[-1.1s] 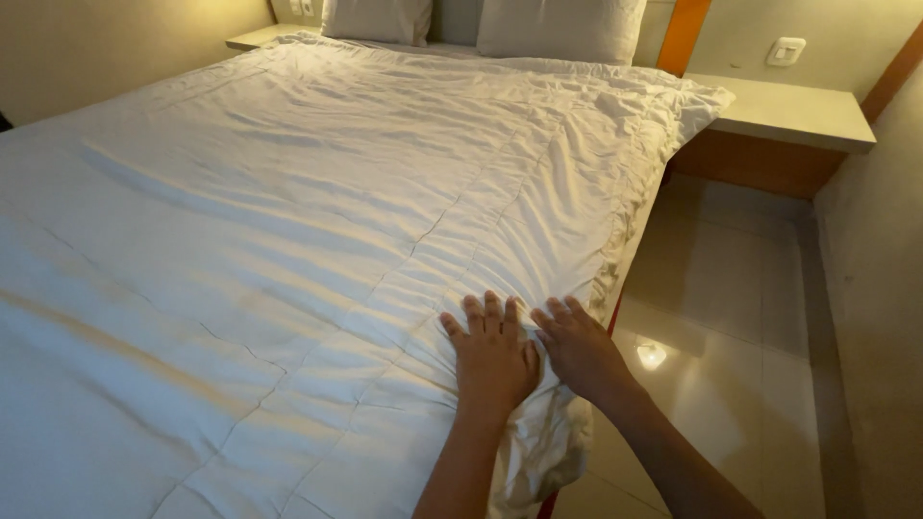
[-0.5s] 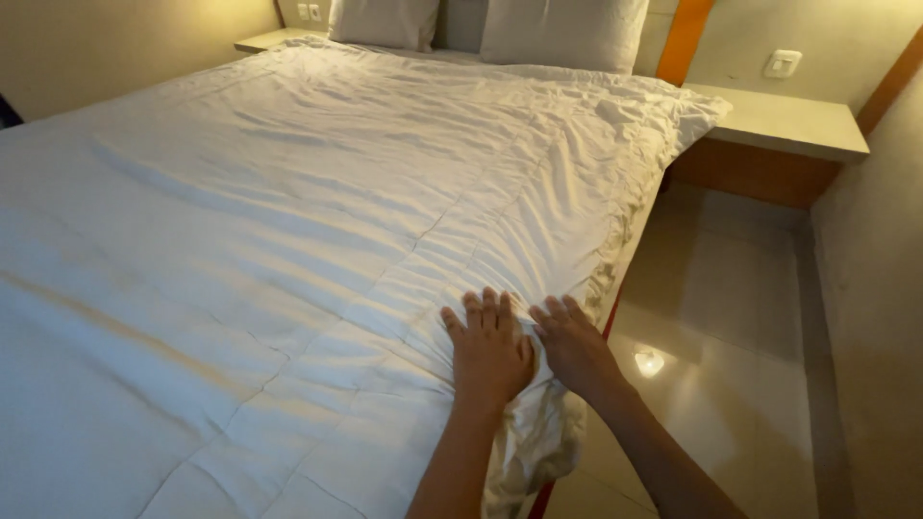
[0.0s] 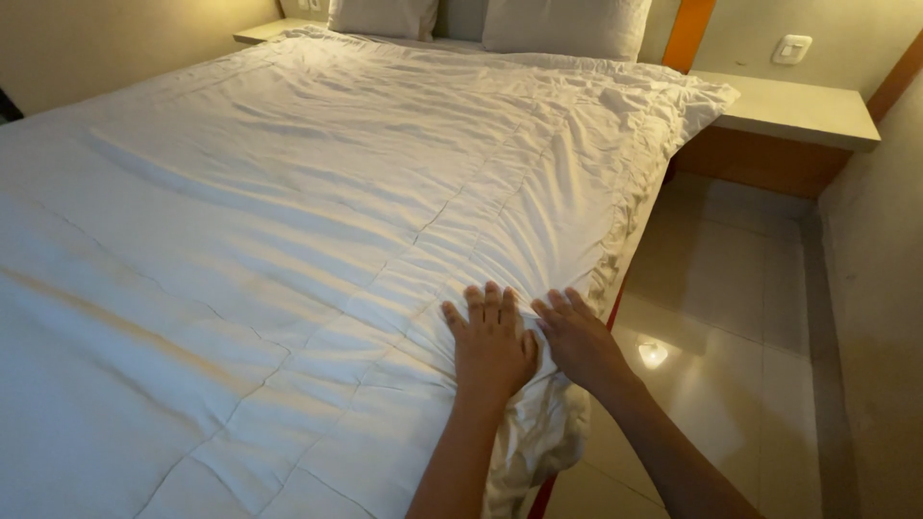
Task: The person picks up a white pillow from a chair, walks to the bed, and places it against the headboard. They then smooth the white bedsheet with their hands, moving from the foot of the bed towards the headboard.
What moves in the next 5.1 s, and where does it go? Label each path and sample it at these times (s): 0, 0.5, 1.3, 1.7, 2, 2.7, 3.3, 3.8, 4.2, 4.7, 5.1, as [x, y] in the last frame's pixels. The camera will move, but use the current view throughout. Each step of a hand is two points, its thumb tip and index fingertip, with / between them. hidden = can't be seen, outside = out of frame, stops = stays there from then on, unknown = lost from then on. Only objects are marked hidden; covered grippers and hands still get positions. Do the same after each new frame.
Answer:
white quilted bedsheet: [319, 225] [330, 226] [309, 235] [311, 234] [303, 233] [301, 233] [296, 229] [298, 234] [289, 236] [292, 231] [296, 215]
left hand: [530, 334]/[503, 288] [512, 336]/[500, 293] [478, 382]/[454, 339] [473, 372]/[459, 342] [471, 382]/[458, 348] [469, 388]/[453, 344] [446, 468]/[407, 398] [444, 465]/[438, 409] [444, 480]/[437, 425] [415, 387]/[374, 341] [407, 318]/[352, 291]
right hand: [544, 326]/[538, 302] [530, 340]/[523, 317] [501, 362]/[496, 328] [509, 357]/[495, 328] [510, 367]/[499, 336] [486, 382]/[482, 352] [452, 450]/[455, 396] [455, 450]/[454, 406] [454, 469]/[456, 423] [460, 363]/[465, 318] [416, 309]/[416, 271]

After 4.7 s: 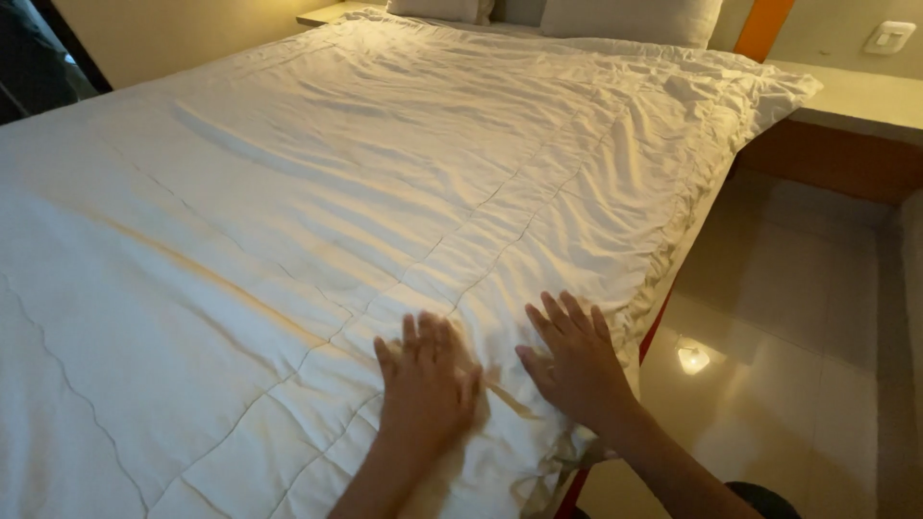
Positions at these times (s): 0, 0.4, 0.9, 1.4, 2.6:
white quilted bedsheet: [375, 202] [377, 188] [370, 177] [368, 176] [379, 179]
left hand: [474, 369]/[439, 318] [470, 300]/[419, 267] [492, 312]/[454, 275] [477, 315]/[467, 285] [549, 250]/[507, 223]
right hand: [521, 352]/[530, 308] [480, 293]/[483, 255] [489, 271]/[489, 237] [494, 265]/[485, 250] [539, 226]/[541, 193]

